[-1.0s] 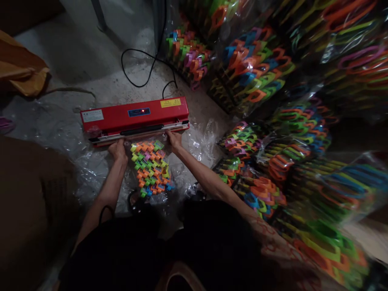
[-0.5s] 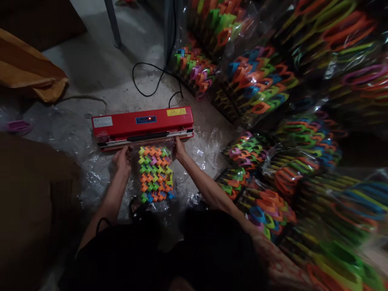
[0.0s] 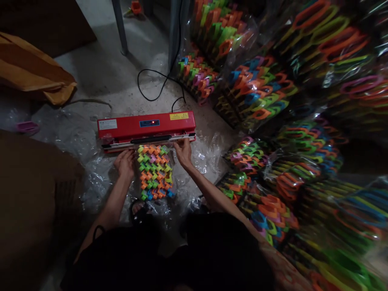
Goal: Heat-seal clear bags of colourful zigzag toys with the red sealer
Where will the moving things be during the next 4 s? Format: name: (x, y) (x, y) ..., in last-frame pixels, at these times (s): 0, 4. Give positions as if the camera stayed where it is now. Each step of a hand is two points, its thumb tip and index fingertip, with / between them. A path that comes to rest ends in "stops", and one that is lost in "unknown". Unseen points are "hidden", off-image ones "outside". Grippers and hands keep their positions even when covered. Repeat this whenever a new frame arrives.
clear bag of zigzag toys, mostly blue and green: (308, 145) (345, 133)
left hand: (132, 152)/(127, 152) (188, 161)/(177, 157)
right hand: (170, 139)/(173, 140) (316, 100)/(329, 104)

